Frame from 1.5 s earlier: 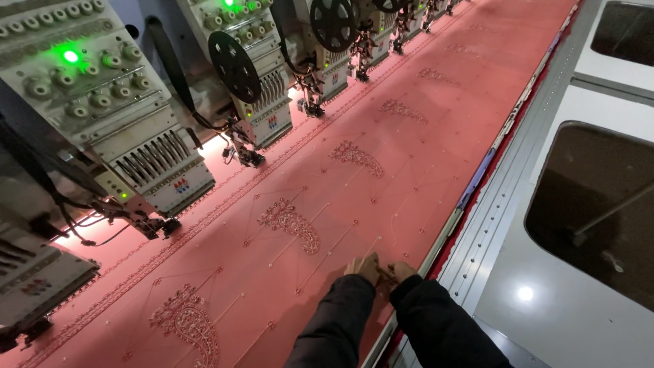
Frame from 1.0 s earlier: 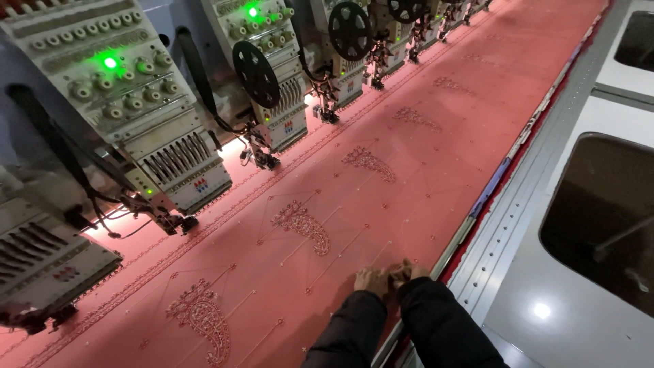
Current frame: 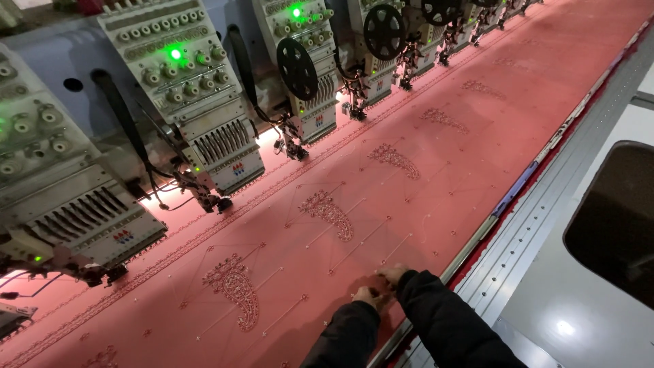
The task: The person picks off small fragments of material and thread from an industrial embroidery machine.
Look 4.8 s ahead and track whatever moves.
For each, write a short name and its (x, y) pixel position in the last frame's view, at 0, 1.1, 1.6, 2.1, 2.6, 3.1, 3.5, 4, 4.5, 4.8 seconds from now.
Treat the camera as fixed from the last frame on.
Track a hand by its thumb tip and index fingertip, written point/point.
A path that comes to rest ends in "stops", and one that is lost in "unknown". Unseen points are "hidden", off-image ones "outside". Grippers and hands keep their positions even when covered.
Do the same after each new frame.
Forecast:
small dark thread snips: (386, 283) (424, 293) (355, 296) (359, 292) (361, 288) (367, 286) (364, 283) (360, 287) (377, 302) (414, 301)
left hand: (373, 301)/(393, 298) (409, 314)/(408, 315) (353, 297)/(355, 302) (348, 289)/(351, 296) (354, 284)/(354, 288) (356, 279)/(354, 280) (357, 277)/(355, 279) (366, 277)/(365, 279) (380, 289)/(379, 291) (374, 289)/(379, 290)
right hand: (374, 273)/(384, 278) (419, 286)/(416, 282) (355, 296)/(366, 296) (360, 289)/(365, 299) (360, 290)/(364, 291) (365, 287)/(363, 287) (366, 283)/(364, 285) (365, 291)/(358, 292) (379, 304)/(374, 311) (405, 287)/(400, 285)

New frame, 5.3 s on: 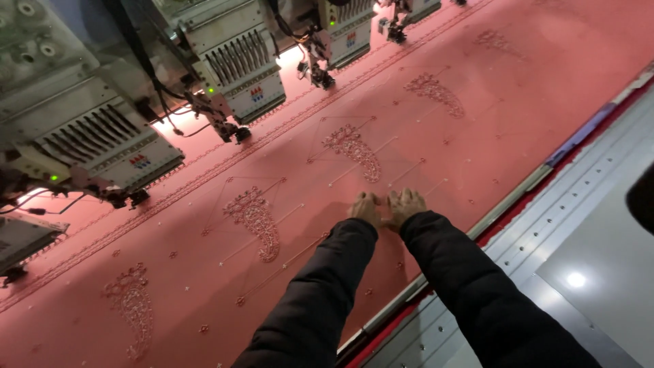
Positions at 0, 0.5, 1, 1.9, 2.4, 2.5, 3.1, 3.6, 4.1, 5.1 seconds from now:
small dark thread snips: (403, 232) (380, 213) (418, 239) (426, 203) (426, 210) (428, 209) (423, 204) (438, 217) (423, 177) (419, 179)
left hand: (377, 213)/(378, 204) (368, 222)/(372, 217) (390, 240)/(397, 236) (415, 206)/(409, 205) (410, 202)/(410, 208) (410, 205)/(412, 208) (420, 211)/(417, 206) (423, 226)/(420, 220) (400, 191)/(390, 184) (409, 176)/(402, 179)
right hand: (382, 217)/(392, 202) (379, 221)/(383, 215) (419, 244)/(419, 242) (417, 191)/(418, 199) (426, 198)/(426, 205) (428, 198)/(426, 205) (424, 189)/(417, 192) (435, 208)/(427, 206) (419, 176)/(427, 184) (418, 176)/(414, 180)

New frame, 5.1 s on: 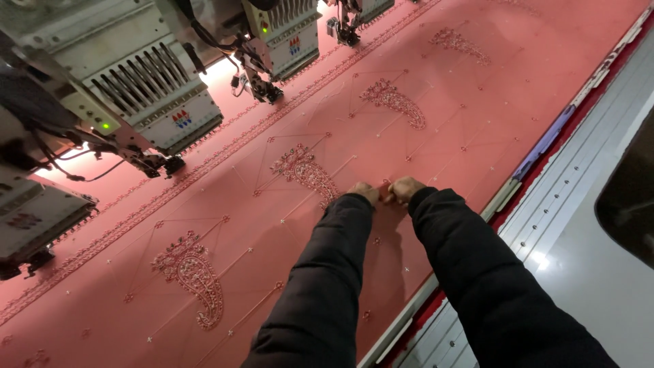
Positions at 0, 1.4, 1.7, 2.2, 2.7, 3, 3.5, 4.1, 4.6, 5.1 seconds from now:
small dark thread snips: (391, 194) (344, 244) (342, 237) (344, 230) (347, 244) (357, 280) (307, 226) (297, 229) (319, 271) (280, 245)
left hand: (381, 188)/(373, 191) (302, 268)/(312, 265) (316, 241)/(319, 236) (333, 243)/(331, 236) (342, 260)/(339, 247) (341, 291)/(345, 283) (310, 273)/(304, 286) (309, 288)/(305, 302) (267, 285)/(253, 284) (289, 282)/(280, 274)
right hand: (390, 190)/(386, 195) (338, 228)/(330, 230) (333, 219)/(336, 225) (344, 214)/(341, 220) (350, 231)/(338, 231) (352, 270)/(346, 269) (298, 221)/(308, 228) (297, 223)/(297, 231) (316, 267)/(307, 271) (272, 247)/(282, 245)

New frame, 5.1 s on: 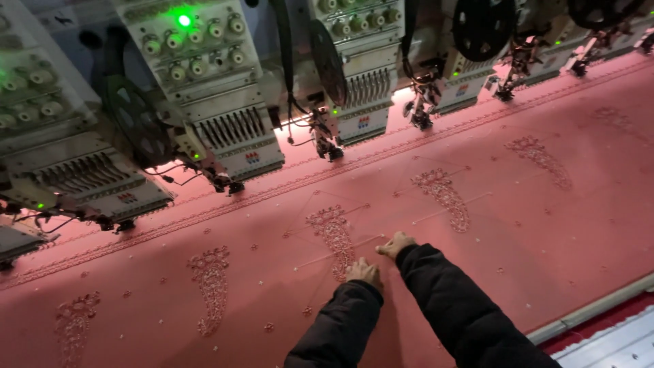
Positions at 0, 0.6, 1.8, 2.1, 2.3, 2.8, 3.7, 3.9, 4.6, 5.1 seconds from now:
small dark thread snips: (384, 249) (386, 249) (378, 296) (365, 301) (357, 304) (334, 313) (341, 291) (334, 298) (332, 299) (348, 325)
left hand: (381, 285)/(374, 275) (390, 288)/(382, 276) (358, 291)/(365, 291) (370, 304)/(376, 304) (378, 325)/(381, 324) (365, 341)/(368, 348) (316, 300)/(310, 289) (323, 315)/(314, 298) (322, 305)/(323, 298) (331, 341)/(335, 338)
right hand: (377, 249)/(385, 251) (386, 245)/(378, 247) (374, 289)/(373, 292) (351, 288)/(358, 291) (347, 292)/(349, 298) (327, 306)/(320, 318) (330, 309)/(338, 285) (329, 312)/(335, 297) (337, 307)/(328, 294) (355, 329)/(350, 333)

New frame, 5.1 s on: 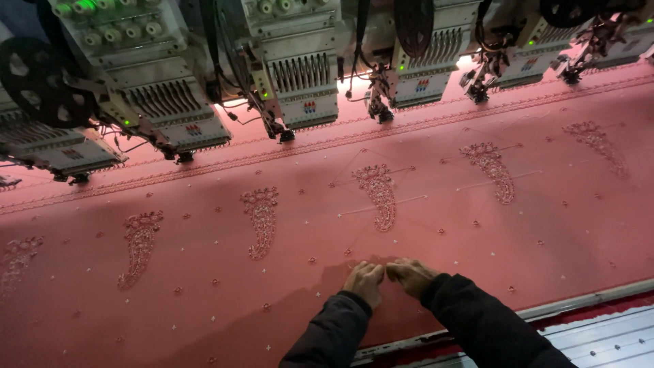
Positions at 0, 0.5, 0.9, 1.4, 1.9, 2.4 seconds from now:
small dark thread snips: (391, 272) (386, 260) (385, 244) (364, 246) (358, 265) (390, 245)
left hand: (374, 283)/(378, 281) (352, 272)/(350, 272) (355, 252)/(353, 246) (346, 244)/(344, 244) (345, 254)/(345, 254) (369, 248)/(361, 246)
right hand: (397, 276)/(392, 279) (381, 259)/(380, 261) (377, 240)/(376, 247) (357, 248)/(359, 241) (357, 266)/(354, 259) (385, 234)/(379, 236)

